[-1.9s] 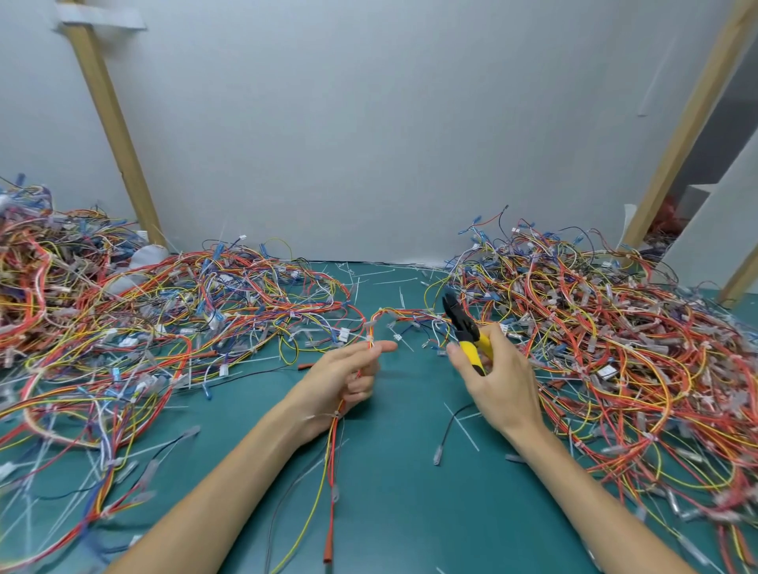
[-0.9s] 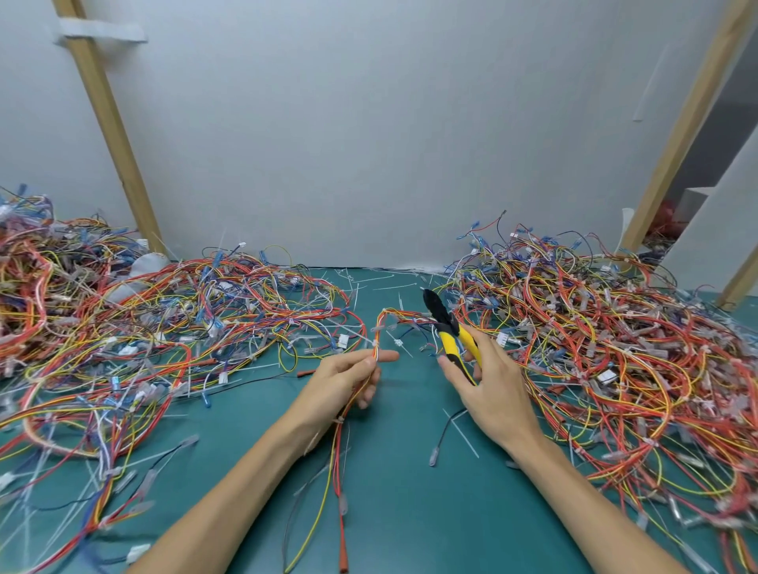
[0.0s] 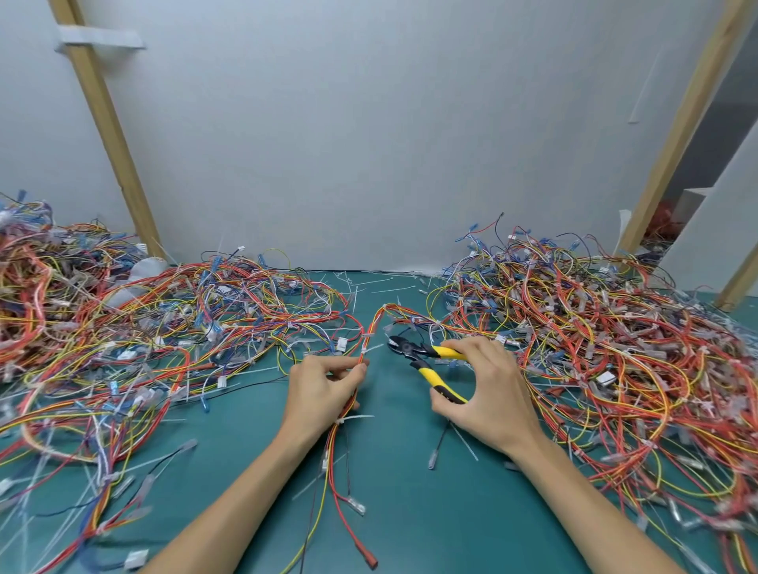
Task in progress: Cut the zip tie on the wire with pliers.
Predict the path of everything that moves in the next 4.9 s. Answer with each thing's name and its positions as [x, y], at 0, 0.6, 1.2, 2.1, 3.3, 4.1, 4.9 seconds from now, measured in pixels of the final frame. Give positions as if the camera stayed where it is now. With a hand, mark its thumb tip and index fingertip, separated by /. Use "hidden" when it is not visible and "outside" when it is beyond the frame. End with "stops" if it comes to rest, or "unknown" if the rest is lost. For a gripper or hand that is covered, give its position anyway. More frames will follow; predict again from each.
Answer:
yellow and black pliers: [426, 361] [409, 370] [405, 370] [407, 370] [404, 368] [412, 371] [424, 374]
left hand: [361, 364]/[370, 369] [366, 369]/[375, 372] [371, 375]/[381, 386] [369, 375]/[377, 379] [371, 368]/[375, 380] [375, 369]/[379, 377] [387, 368]/[391, 382]
right hand: [435, 391]/[440, 350] [426, 404]/[428, 356] [420, 405]/[422, 355] [419, 402]/[423, 363] [411, 389]/[419, 358] [412, 383]/[434, 386] [430, 363]/[436, 402]

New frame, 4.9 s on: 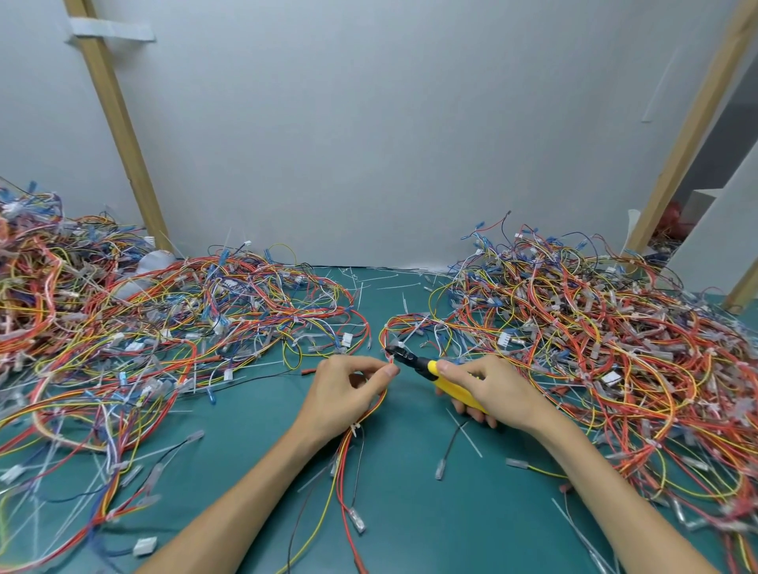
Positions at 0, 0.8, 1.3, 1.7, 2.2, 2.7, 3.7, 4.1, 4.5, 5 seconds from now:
yellow and black pliers: [430, 370] [422, 368] [420, 371] [413, 369] [415, 371] [445, 337] [475, 326] [480, 322] [480, 324] [473, 325]
red and yellow wire harness with zip ties: [384, 338] [384, 338] [382, 338] [380, 337] [379, 338] [381, 337] [389, 349] [408, 334] [385, 336] [396, 336]
left hand: [393, 364]/[396, 378] [385, 371]/[379, 391] [383, 372]/[376, 391] [379, 368]/[376, 384] [380, 368]/[375, 386] [382, 361]/[384, 375] [387, 361]/[407, 356] [416, 376]/[425, 348] [409, 366]/[412, 342] [401, 362]/[415, 359]
right hand: [436, 360]/[441, 399] [426, 389]/[434, 358] [422, 383]/[450, 389] [417, 386]/[444, 385] [418, 381]/[455, 396] [451, 346]/[457, 380] [464, 341]/[480, 333] [470, 337]/[483, 334] [468, 338]/[481, 334] [464, 341]/[477, 335]

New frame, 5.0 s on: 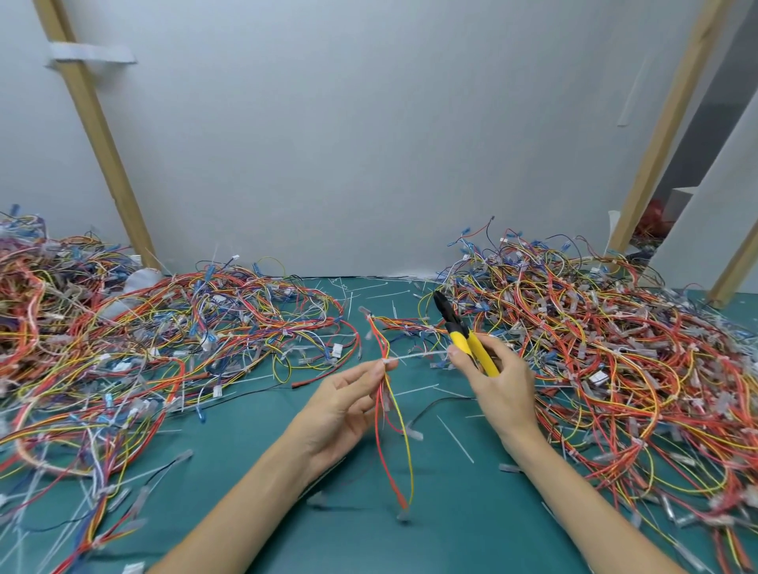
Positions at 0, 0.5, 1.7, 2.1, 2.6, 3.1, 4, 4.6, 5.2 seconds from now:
yellow and black pliers: [459, 331] [473, 335] [450, 345] [452, 342] [419, 366] [407, 375] stops
red and yellow wire harness with zip ties: [383, 346] [345, 353] [385, 349] [379, 346] [358, 340] [366, 341] [378, 340] [375, 339] [370, 341]
left hand: [388, 371]/[402, 367] [359, 363]/[368, 370] [382, 379]/[380, 382] [376, 372]/[374, 373] [360, 362]/[366, 369] [364, 368]/[367, 376] [372, 378]/[374, 383] stops
right hand: [451, 347]/[464, 341] [476, 336]/[453, 354] [432, 366]/[458, 360] [433, 361]/[458, 358] [417, 396]/[425, 358] [411, 404]/[414, 360] [408, 406]/[412, 360] [407, 402]/[409, 363] [411, 396]/[409, 359]

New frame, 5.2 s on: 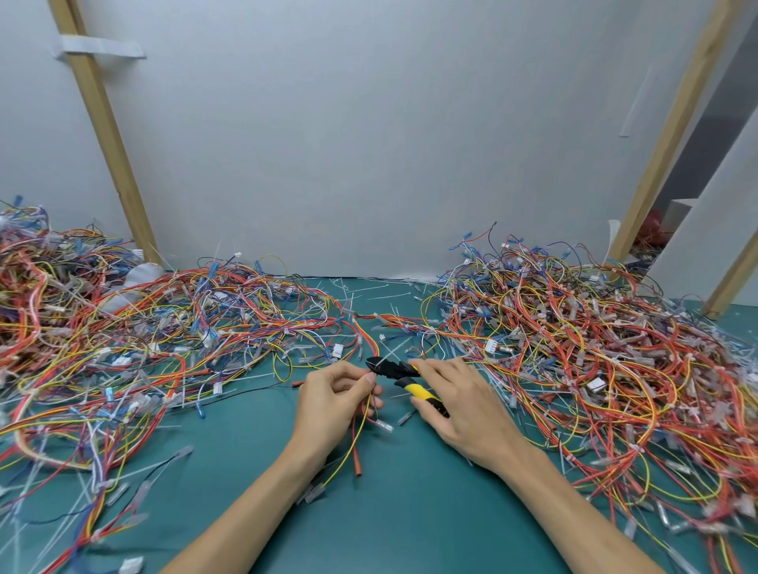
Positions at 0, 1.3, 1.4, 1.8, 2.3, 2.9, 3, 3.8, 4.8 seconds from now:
right hand: [412, 398]/[410, 361] [410, 391]/[418, 376] [407, 393]/[417, 368] [407, 395]/[418, 371] [407, 393]/[417, 375] [407, 395]/[421, 381] [406, 396]/[421, 383] [415, 391]/[445, 402] [412, 392]/[441, 398]

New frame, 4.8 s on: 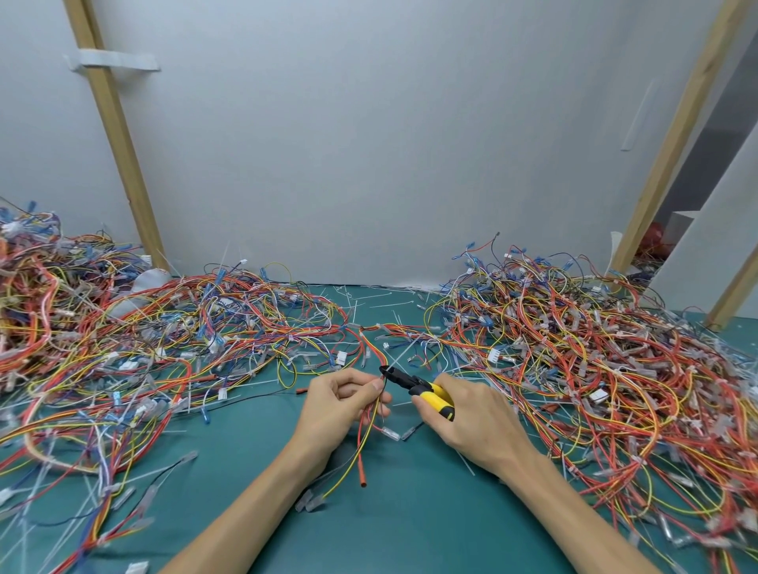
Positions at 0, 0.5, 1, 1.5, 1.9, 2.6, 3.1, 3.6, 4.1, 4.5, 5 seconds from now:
yellow and black pliers: [420, 388] [420, 390] [421, 390] [466, 359] [495, 349] [496, 350] [499, 348] [512, 349] [519, 349] [513, 353] [508, 353]
red and yellow wire harness with zip ties: [378, 354] [377, 353] [378, 354] [360, 319] [435, 458] [415, 451] [411, 356] [393, 174] [392, 341] [375, 406] [387, 414]
left hand: [380, 384]/[381, 390] [379, 385]/[380, 391] [380, 384]/[380, 390] [340, 331]/[355, 325] [351, 476]/[372, 481] [371, 370]/[385, 360] [420, 346]/[425, 361] [379, 191]/[401, 177] [368, 337]/[402, 333] [329, 406]/[371, 380] [370, 405]/[387, 397]
right hand: [415, 400]/[444, 407] [413, 400]/[442, 407] [415, 401]/[443, 407] [460, 357]/[462, 388] [498, 342]/[474, 371] [500, 343]/[475, 370] [504, 342]/[476, 365] [520, 341]/[481, 363] [528, 340]/[491, 357] [525, 340]/[491, 361] [520, 340]/[487, 362]

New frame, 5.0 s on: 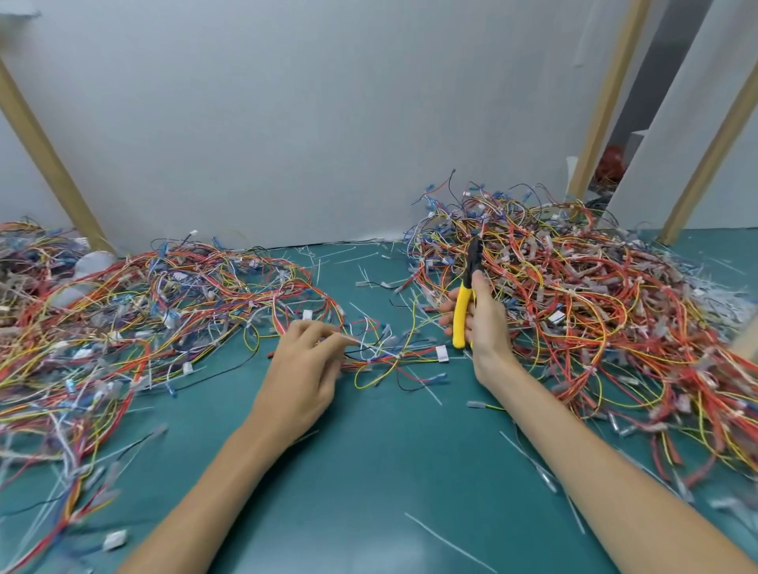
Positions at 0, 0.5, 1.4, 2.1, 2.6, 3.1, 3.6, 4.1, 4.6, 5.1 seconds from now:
yellow and black pliers: [467, 288] [467, 266] [392, 315] [441, 294] [437, 295] [453, 295] [418, 311] [400, 330] [392, 335] [388, 339]
red and yellow wire harness with zip ties: [353, 361] [364, 339] [327, 330] [338, 332] [342, 335] [342, 330] [338, 326] stops
left hand: [334, 355]/[351, 345] [359, 364]/[375, 347] [332, 336]/[323, 302] [341, 336]/[357, 355] [353, 346]/[365, 350] [359, 352]/[362, 348] [350, 339]/[353, 338] [339, 337]/[349, 333] [344, 341]/[354, 339] [351, 347]/[359, 345]
right hand: [476, 273]/[448, 299] [465, 271]/[449, 288] [396, 297]/[376, 340] [449, 282]/[417, 309] [446, 284]/[412, 310] [447, 288]/[429, 299] [407, 331]/[420, 301] [402, 356]/[406, 321] [397, 364]/[396, 326] [391, 368]/[389, 328]

